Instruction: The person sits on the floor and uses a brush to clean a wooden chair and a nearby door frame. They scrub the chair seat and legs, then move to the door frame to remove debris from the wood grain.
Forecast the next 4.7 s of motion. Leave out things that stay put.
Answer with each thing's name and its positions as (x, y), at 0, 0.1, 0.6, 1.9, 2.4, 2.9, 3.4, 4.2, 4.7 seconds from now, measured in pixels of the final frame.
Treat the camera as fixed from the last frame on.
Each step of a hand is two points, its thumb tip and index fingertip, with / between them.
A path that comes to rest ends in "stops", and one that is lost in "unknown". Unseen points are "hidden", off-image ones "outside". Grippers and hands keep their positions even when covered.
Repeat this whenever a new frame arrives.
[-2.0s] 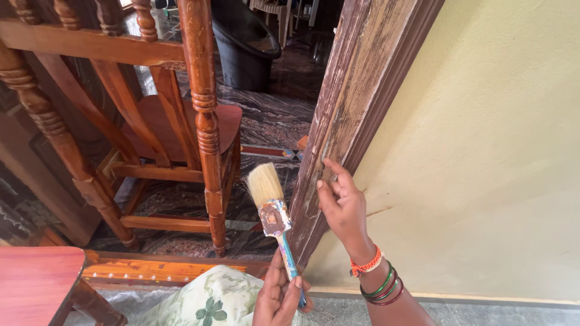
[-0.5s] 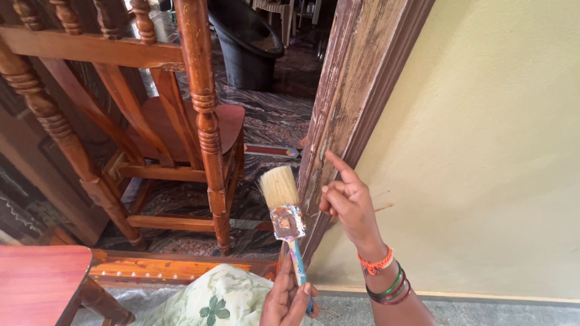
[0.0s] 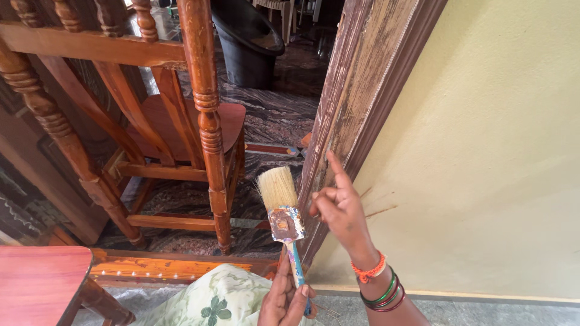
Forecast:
paintbrush with blue handle: (286, 225) (286, 223) (285, 225) (291, 231) (289, 229) (287, 228) (290, 230) stops
right hand: (319, 196)/(331, 154) (327, 190)/(329, 152) (318, 190)/(326, 147) (324, 186)/(332, 144) (320, 197)/(327, 160) (319, 202)/(329, 159) (330, 198)/(329, 167) (324, 203)/(329, 167) (323, 203)/(328, 174)

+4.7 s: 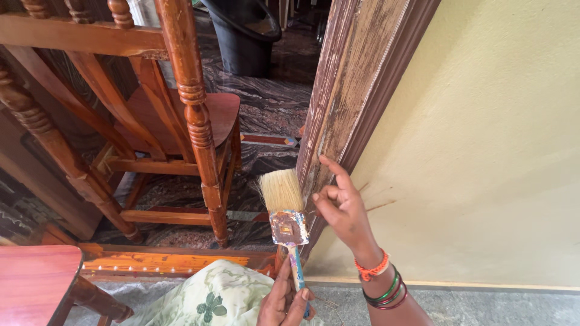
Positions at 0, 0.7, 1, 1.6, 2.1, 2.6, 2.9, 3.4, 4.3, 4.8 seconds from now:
right hand: (319, 197)/(325, 166) (315, 205)/(322, 170) (309, 210)/(320, 169) (315, 202)/(325, 174) (317, 194)/(323, 171) (311, 174)/(321, 172) (314, 167)/(321, 169) (317, 187)/(322, 183) (322, 171)/(329, 178) (320, 164)/(326, 173)

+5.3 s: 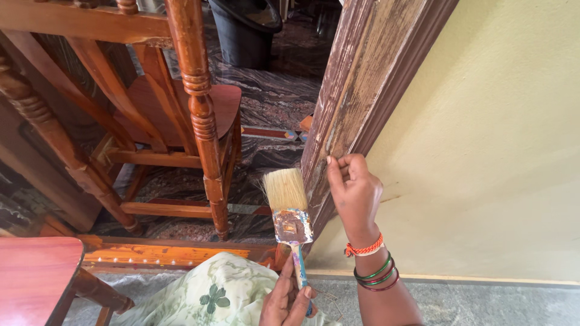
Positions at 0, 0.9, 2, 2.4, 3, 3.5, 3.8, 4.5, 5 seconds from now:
paintbrush with blue handle: (293, 227) (296, 227) (295, 227) (294, 222) (366, 208) (313, 261) (306, 270) (272, 246) (272, 242)
left hand: (306, 289)/(293, 254) (307, 290)/(295, 254) (308, 288)/(294, 254) (304, 286)/(291, 253) (327, 310)/(323, 271) (288, 280)/(308, 288) (308, 295)/(314, 306) (297, 289)/(298, 277) (296, 288)/(295, 275)
right hand: (332, 160)/(339, 168) (333, 157)/(341, 166) (328, 145)/(335, 156) (331, 177)/(338, 168) (349, 220)/(349, 217) (307, 263)/(301, 245) (302, 280)/(289, 264) (313, 230)/(310, 222) (318, 195)/(313, 186)

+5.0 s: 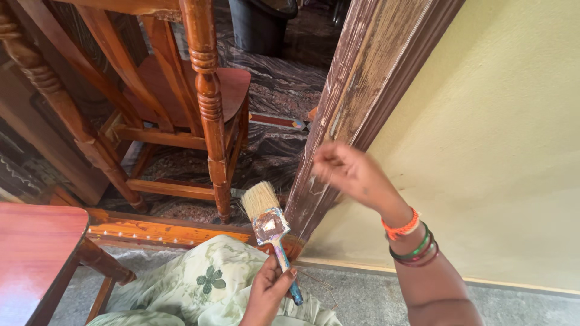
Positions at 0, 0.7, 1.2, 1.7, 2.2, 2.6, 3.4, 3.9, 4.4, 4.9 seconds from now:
paintbrush with blue handle: (270, 225) (284, 230) (276, 229) (275, 229) (279, 231) (277, 235) (275, 234) (277, 233) (282, 235) (277, 235)
left hand: (291, 272)/(292, 260) (303, 282)/(301, 257) (300, 279)/(299, 263) (299, 279)/(298, 267) (302, 282)/(300, 267) (299, 283)/(298, 271) (296, 283)/(294, 280) (296, 284)/(295, 272) (301, 287)/(299, 283) (295, 284)/(292, 284)
right hand: (318, 179)/(314, 169) (383, 68)/(381, 40) (304, 219)/(318, 184) (311, 220)/(325, 177) (310, 219)/(317, 184) (304, 225)/(320, 181) (306, 227)/(320, 182) (312, 219)/(314, 184) (324, 216)/(323, 184) (312, 239)/(321, 198)

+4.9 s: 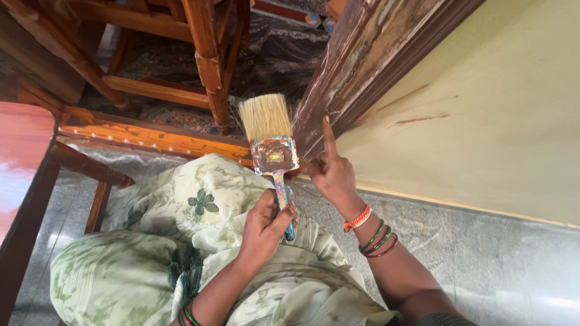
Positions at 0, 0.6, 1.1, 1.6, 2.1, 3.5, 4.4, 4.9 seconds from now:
paintbrush with blue handle: (275, 156) (272, 157) (286, 164) (356, 137) (359, 146) (437, 127) (443, 136) (428, 124)
left hand: (291, 209)/(287, 208) (287, 208)/(285, 208) (293, 218)/(284, 222) (250, 194)/(260, 200) (259, 194)/(261, 198) (260, 195)/(262, 196) (253, 189)/(255, 191) (250, 189)/(252, 191)
right hand: (313, 163)/(330, 118) (313, 185)/(319, 187) (302, 178)/(282, 163) (341, 140)/(346, 124) (342, 152)/(343, 144) (391, 119)/(418, 108) (430, 124)/(462, 101) (427, 102)/(448, 82)

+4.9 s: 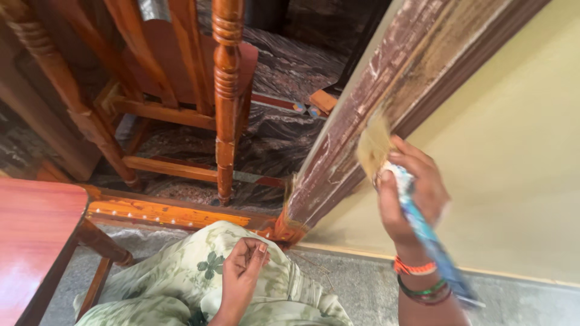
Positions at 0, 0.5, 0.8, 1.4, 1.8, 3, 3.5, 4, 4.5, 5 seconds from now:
paintbrush with blue handle: (396, 181) (423, 167) (426, 163) (394, 151) (398, 144) (342, 207) (320, 210) (314, 189) (329, 229) (312, 250)
left hand: (262, 247)/(264, 249) (262, 245)/(264, 248) (264, 245)/(265, 247) (270, 247)/(271, 248) (273, 249)/(274, 250) (304, 271)/(303, 262) (295, 272)/(297, 264) (285, 275)/(293, 263) (281, 271)/(287, 261) (278, 270)/(282, 261)
right hand: (392, 166)/(402, 153) (410, 159)/(424, 145) (410, 152)/(425, 138) (390, 134)/(400, 117) (393, 120)/(401, 107) (326, 218)/(309, 204) (308, 219)/(292, 210) (309, 195)/(294, 183) (325, 234)/(318, 224) (314, 256)/(299, 246)

